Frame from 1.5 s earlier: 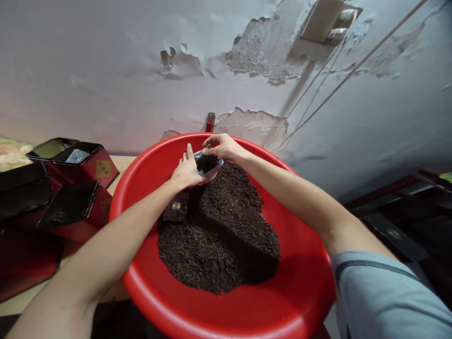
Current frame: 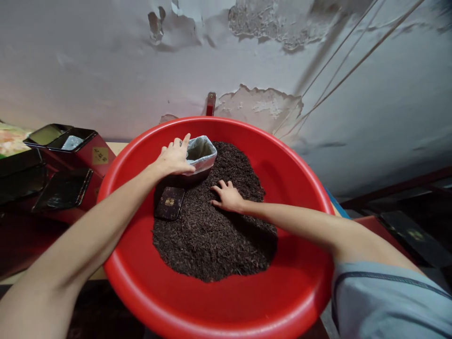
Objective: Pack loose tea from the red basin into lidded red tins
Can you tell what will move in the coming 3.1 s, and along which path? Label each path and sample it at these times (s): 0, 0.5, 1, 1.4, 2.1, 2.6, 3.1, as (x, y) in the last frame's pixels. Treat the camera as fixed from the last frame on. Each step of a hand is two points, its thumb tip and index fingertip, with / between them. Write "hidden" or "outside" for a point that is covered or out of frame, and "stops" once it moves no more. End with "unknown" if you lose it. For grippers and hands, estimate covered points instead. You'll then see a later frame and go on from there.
handful of loose dark tea: hidden hidden hidden hidden (233, 158) (203, 139) hidden
right hand: (212, 203)/(211, 191) (220, 169)/(219, 162) (194, 143)/(192, 130) (222, 152)/(227, 143) (230, 160)/(228, 155) (197, 147)/(190, 140) (219, 172)/(221, 159)

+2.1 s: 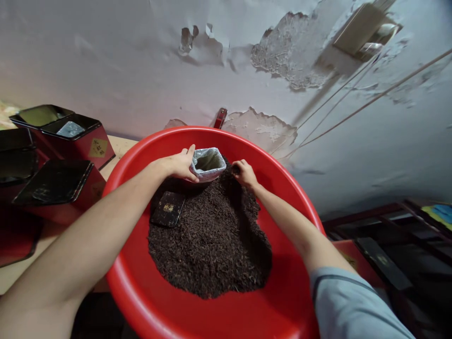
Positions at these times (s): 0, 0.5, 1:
handful of loose dark tea: (235, 170) (216, 149) hidden
right hand: (232, 172)/(230, 166) (210, 155)/(204, 147) (220, 181)/(223, 170)

